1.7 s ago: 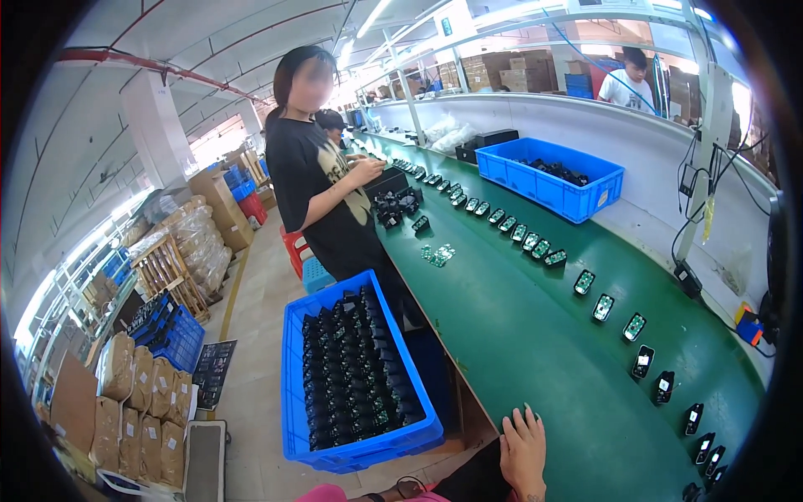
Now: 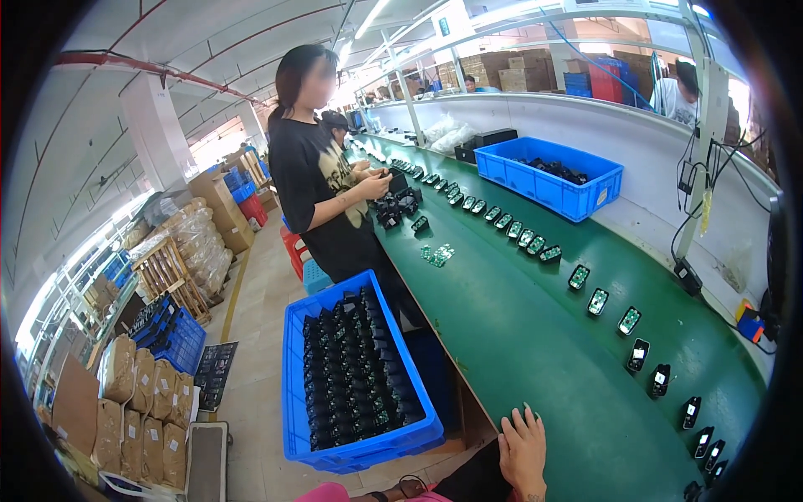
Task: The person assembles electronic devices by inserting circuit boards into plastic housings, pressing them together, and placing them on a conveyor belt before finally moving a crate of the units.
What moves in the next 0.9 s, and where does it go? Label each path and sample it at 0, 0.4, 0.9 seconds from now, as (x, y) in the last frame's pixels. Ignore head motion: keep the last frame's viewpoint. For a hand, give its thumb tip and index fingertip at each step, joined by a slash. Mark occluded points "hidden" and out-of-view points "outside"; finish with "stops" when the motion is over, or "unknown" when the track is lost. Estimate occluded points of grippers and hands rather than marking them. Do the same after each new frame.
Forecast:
left hand: (428, 491)/(426, 491) (427, 493)/(429, 492) (409, 475)/(410, 474)

